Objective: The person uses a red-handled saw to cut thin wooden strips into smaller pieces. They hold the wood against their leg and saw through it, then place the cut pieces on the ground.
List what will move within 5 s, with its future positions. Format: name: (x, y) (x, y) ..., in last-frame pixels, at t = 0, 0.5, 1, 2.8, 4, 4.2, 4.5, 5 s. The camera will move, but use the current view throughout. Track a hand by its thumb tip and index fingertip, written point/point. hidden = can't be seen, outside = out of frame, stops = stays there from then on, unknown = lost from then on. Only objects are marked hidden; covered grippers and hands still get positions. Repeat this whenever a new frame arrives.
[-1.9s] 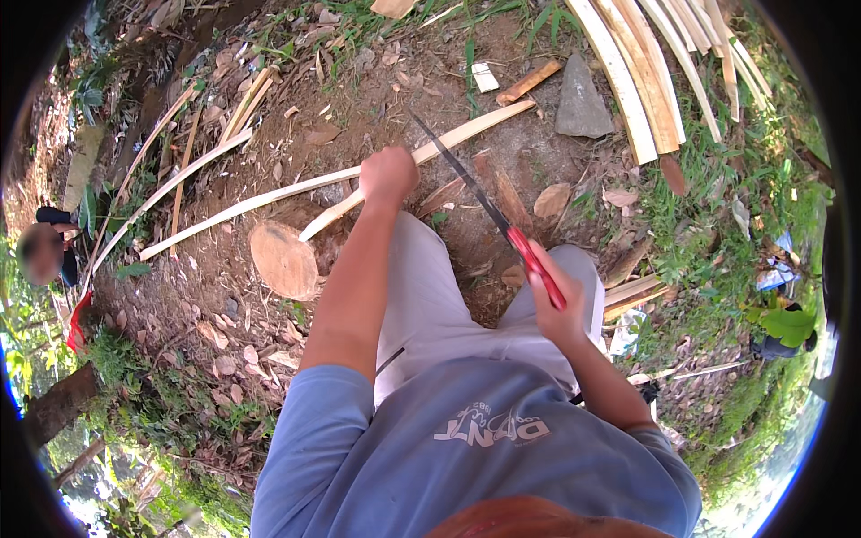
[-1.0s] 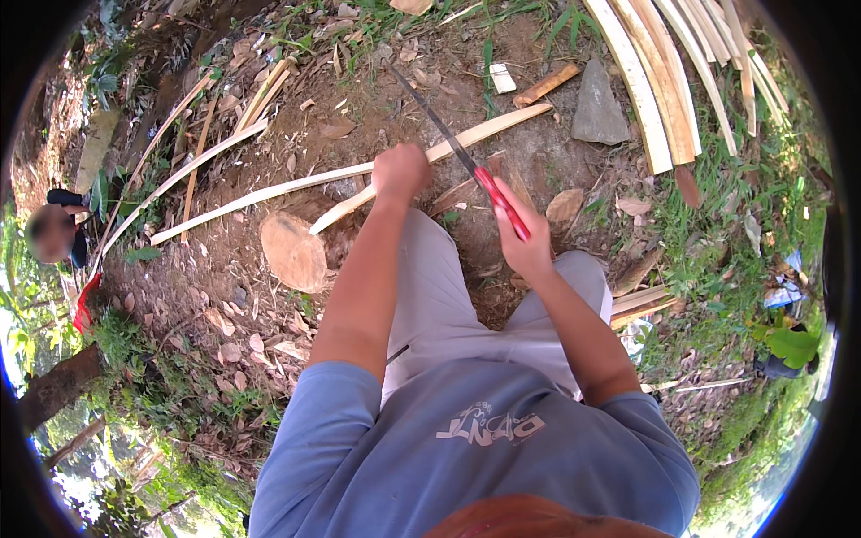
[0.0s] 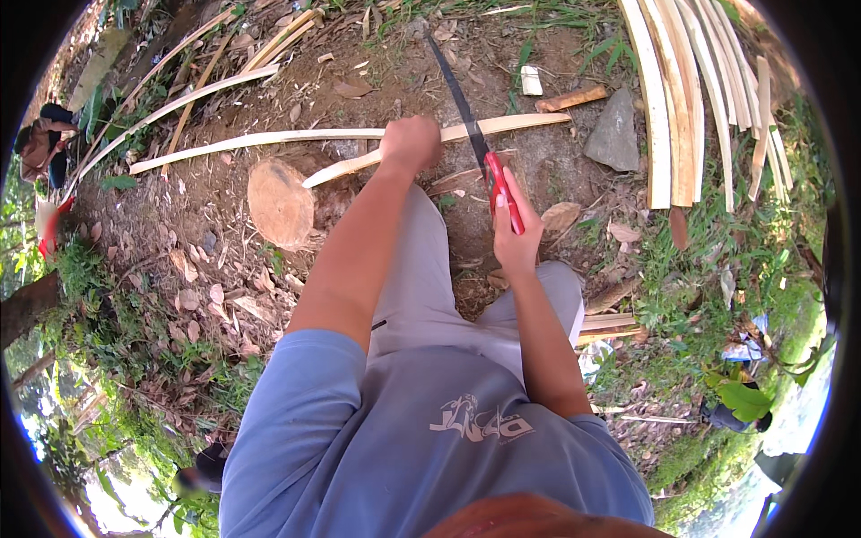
red-handled hand saw: (479, 141) (521, 257) (533, 249) (533, 254) (501, 171) (483, 141) (496, 173) (498, 207)
right hand: (500, 206)/(506, 179) (547, 335)/(555, 303) (550, 325)/(563, 295) (567, 320)/(568, 288) (531, 229)/(538, 200) (509, 190)/(514, 164) (528, 237)/(532, 209) (530, 264)/(536, 231)

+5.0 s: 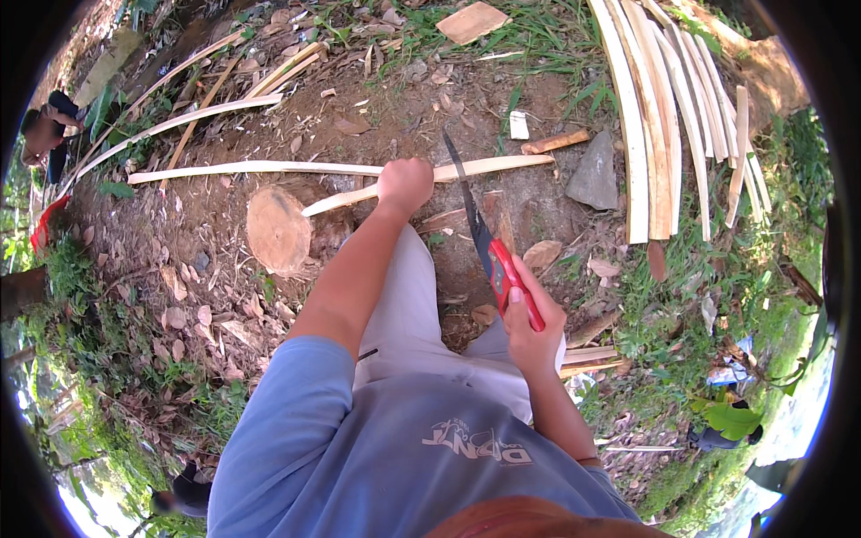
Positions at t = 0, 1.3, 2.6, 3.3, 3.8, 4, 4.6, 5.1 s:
red-handled hand saw: (484, 239) (505, 252) (456, 137) (490, 246) (572, 351) (578, 335) (554, 314) (523, 264)
left hand: (420, 177)/(417, 179) (417, 169)/(414, 169) (425, 171)/(424, 173) (424, 171)/(421, 170) (423, 176)/(415, 169) (423, 185)/(412, 177) (431, 187)/(424, 172) (435, 193)/(417, 180)
right hand: (513, 292)/(518, 262) (531, 315)/(538, 287) (481, 168)/(481, 151) (513, 319)/(521, 294) (577, 433)/(583, 409) (586, 414)/(593, 387) (563, 391)/(573, 361) (537, 326)/(545, 295)

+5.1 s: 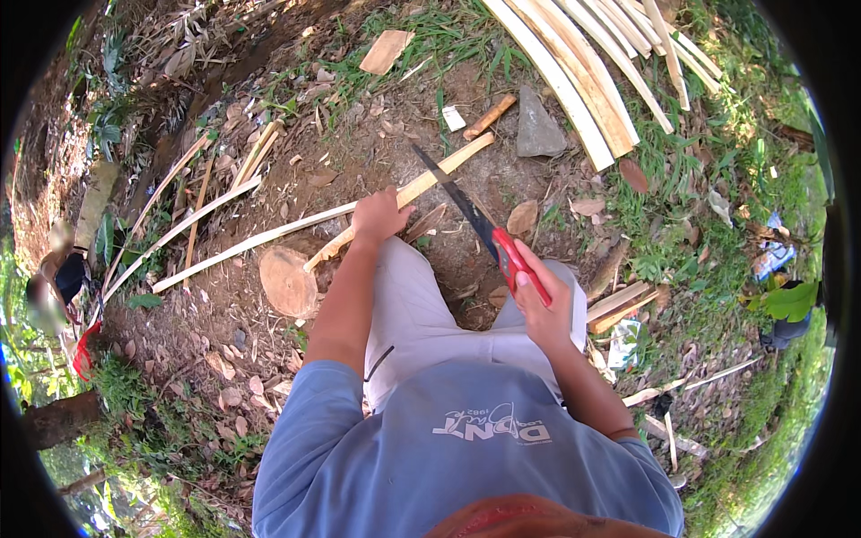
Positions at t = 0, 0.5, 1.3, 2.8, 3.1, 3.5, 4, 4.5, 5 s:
red-handled hand saw: (484, 226) (413, 170) (414, 176) (414, 175) (440, 206) (433, 197) (527, 262) (612, 251) (584, 274)
short pale wooden strip: (398, 200) (394, 200) (394, 204) (397, 208) (397, 210) (398, 206) (399, 207) (373, 220) (373, 246)
short pale wooden offcut: hidden hidden hidden hidden hidden hidden hidden (463, 156) (451, 229)
left hand: (407, 206)/(390, 202) (397, 206)/(388, 204) (396, 211)/(388, 207) (402, 213)/(398, 213) (401, 214)/(396, 214) (400, 213)/(394, 214) (394, 214)/(387, 211) (404, 197)/(396, 188) (410, 236)/(396, 218)
right hand: (520, 274)/(518, 245) (438, 193)/(436, 175) (445, 210)/(442, 191) (447, 212)/(443, 193) (483, 247)/(480, 225) (477, 244)/(473, 222) (573, 314)/(572, 288) (637, 332)/(644, 299) (606, 347)/(618, 313)

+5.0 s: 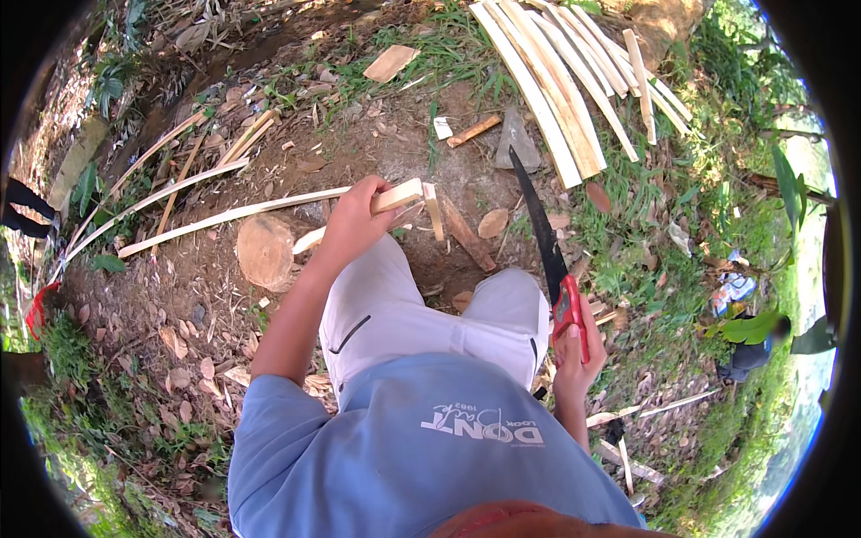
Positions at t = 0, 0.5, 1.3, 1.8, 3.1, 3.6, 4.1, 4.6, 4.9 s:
red-handled hand saw: (552, 258) (535, 261) (612, 275) (601, 282) (575, 236) (536, 240) (572, 299) (600, 311) (619, 323)
short pale wooden strip: (361, 215) (407, 226) (477, 251) (467, 294) (455, 206) (400, 191) (516, 223) (619, 312) (648, 321)
short pale wooden offcut: (433, 211) (445, 259) (457, 313) (450, 324) (463, 206) (400, 196) (508, 223) (614, 320) (648, 332)
left hand: (396, 210)/(386, 192) (441, 226)/(432, 214) (480, 264)/(475, 263) (456, 302)/(457, 304) (449, 184)/(451, 175) (383, 147)/(386, 166) (526, 205)/(518, 208) (571, 277)/(571, 267) (384, 262)/(391, 265)
right hand: (572, 325)/(582, 296) (551, 316)/(562, 290) (620, 326)/(627, 312) (617, 331)/(623, 316) (581, 296)/(594, 272) (531, 275)/(535, 251) (542, 325)/(568, 307) (582, 354)/(591, 354) (612, 364)/(618, 367)

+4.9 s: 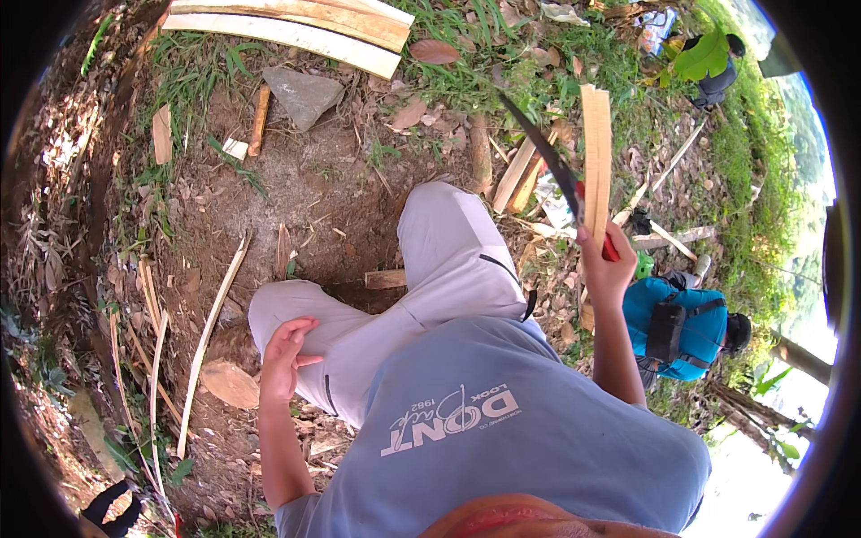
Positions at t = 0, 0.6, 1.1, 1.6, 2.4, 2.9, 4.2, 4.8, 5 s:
red-handled hand saw: (561, 175) hidden hidden hidden (589, 87) (563, 54) (554, 72) (503, 65) (460, 65)
short pale wooden strip: (592, 164) (625, 144) (538, 140) (504, 170) stops
short pale wooden offcut: (601, 164) (631, 143) (544, 141) (505, 169) stops
left hand: (296, 325)/(305, 314) (288, 284)/(301, 279) (288, 260)/(298, 257) (279, 270)/(290, 268) (308, 287)/(286, 264) (340, 312)/(310, 303) (396, 305)/(393, 301) (319, 343)/(264, 352) (318, 341)/(263, 349)
right hand: (583, 228)/(593, 223) (609, 169)/(618, 174) (518, 158)/(539, 165) (576, 182)/(583, 177) (642, 128)/(636, 110) (637, 123)/(626, 97) (627, 132)/(623, 106) (595, 116)/(584, 90) (578, 119)/(562, 87)

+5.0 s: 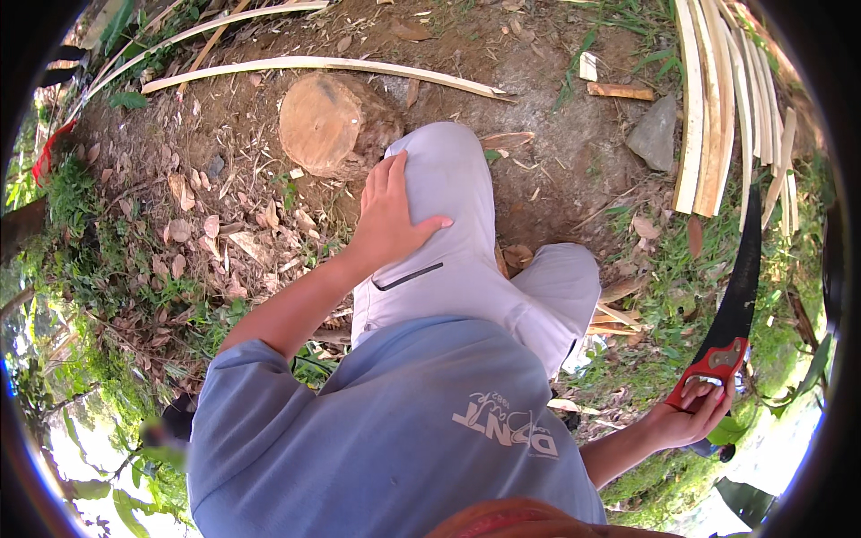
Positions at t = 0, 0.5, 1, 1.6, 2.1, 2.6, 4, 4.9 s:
red-handled hand saw: (733, 312) (683, 290) (680, 325) (668, 292) (695, 331) (688, 303) (603, 109) (601, 113)
long thin pale wooden strip: (323, 62) (322, 64) (326, 69) (374, 42) (455, 94) (437, 121) (427, 132) (429, 134)
left hand: (446, 221)/(400, 152) (375, 76)/(376, 64) (375, 65)/(376, 61) (435, 52)/(433, 30) (614, 104)/(599, 93) (587, 122)/(568, 113) (496, 136)/(490, 136) (501, 136)/(493, 133)
right hand: (722, 392)/(731, 375) (692, 371)/(697, 353) (670, 386)/(677, 372) (669, 349)/(675, 335) (672, 389)/(680, 378) (664, 369)/(668, 358) (605, 164)/(617, 144) (613, 170)/(621, 152)

